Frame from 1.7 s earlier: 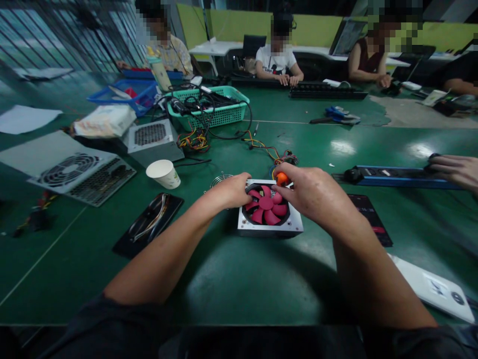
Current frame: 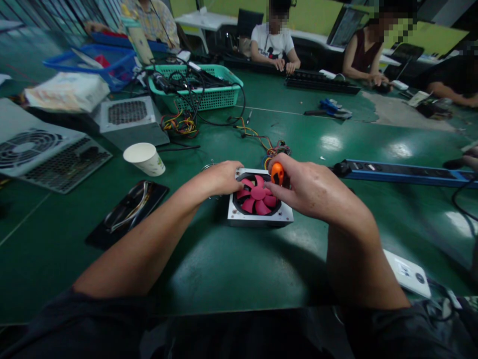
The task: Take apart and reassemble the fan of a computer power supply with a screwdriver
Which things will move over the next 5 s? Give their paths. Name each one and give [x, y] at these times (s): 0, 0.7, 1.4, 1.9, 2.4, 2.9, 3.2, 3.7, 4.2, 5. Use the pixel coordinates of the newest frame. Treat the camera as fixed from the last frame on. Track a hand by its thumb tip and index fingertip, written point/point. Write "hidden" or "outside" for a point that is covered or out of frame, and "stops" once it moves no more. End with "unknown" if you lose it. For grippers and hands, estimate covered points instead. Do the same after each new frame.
orange-handled screwdriver: [277, 175] [278, 174] [280, 165] [264, 175] [299, 165] [261, 216] [255, 216] stops
right hand: [269, 184]/[272, 172] [268, 183]/[273, 173] [263, 178]/[269, 164] [249, 188]/[255, 178] [273, 175]/[273, 163] [260, 223]/[258, 215] [256, 219]/[252, 214] [257, 221]/[246, 214] [256, 220]/[247, 214] [257, 216]/[246, 215]

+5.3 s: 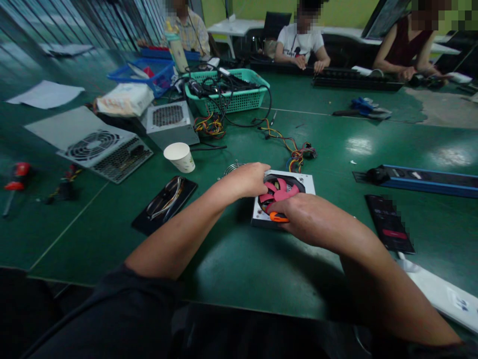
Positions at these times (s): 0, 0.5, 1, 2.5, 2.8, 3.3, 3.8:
orange-handled screwdriver: [279, 217] [279, 217] [280, 216] [303, 186] [303, 185] [303, 185] [308, 183]
left hand: [265, 188]/[271, 176] [265, 188]/[271, 178] [263, 187]/[270, 177] [264, 188]/[270, 178] [264, 189]/[271, 178] [265, 188]/[272, 177] [262, 184]/[267, 164]
right hand: [283, 218]/[272, 219] [285, 220]/[273, 218] [284, 219]/[270, 217] [302, 191]/[301, 180] [302, 191]/[301, 180] [302, 191]/[301, 180] [301, 187]/[301, 177]

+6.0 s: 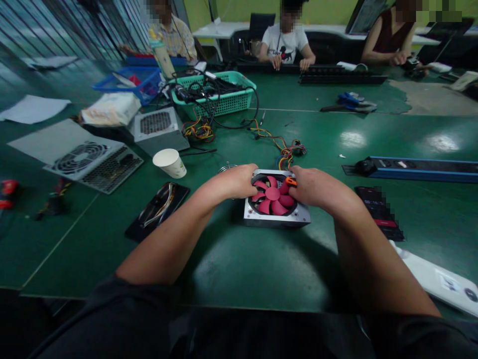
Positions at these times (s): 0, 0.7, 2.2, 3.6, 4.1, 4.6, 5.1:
left hand: [257, 192]/[259, 179] [256, 192]/[260, 179] [255, 192]/[259, 178] [255, 192]/[259, 175] [254, 190]/[259, 167] [254, 187]/[260, 167] [256, 185]/[255, 162]

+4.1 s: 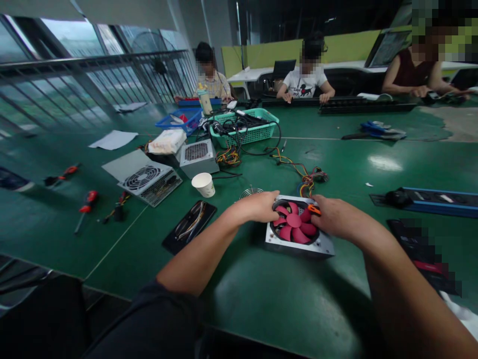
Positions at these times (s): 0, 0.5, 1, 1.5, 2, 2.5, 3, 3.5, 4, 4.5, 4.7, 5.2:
orange-handled screwdriver: [314, 209] [318, 212] [321, 207] [333, 192] [323, 206] [316, 209] stops
left hand: [276, 215]/[280, 193] [277, 212]/[282, 193] [278, 210]/[277, 189] [270, 204]/[271, 192] [277, 210]/[273, 191] [276, 214]/[272, 191] stops
right hand: [312, 214]/[311, 201] [311, 213]/[309, 198] [310, 209]/[310, 196] [322, 193]/[323, 195] [313, 210]/[317, 199] [308, 213]/[311, 196] [312, 214]/[310, 200] [312, 214]/[310, 202] stops

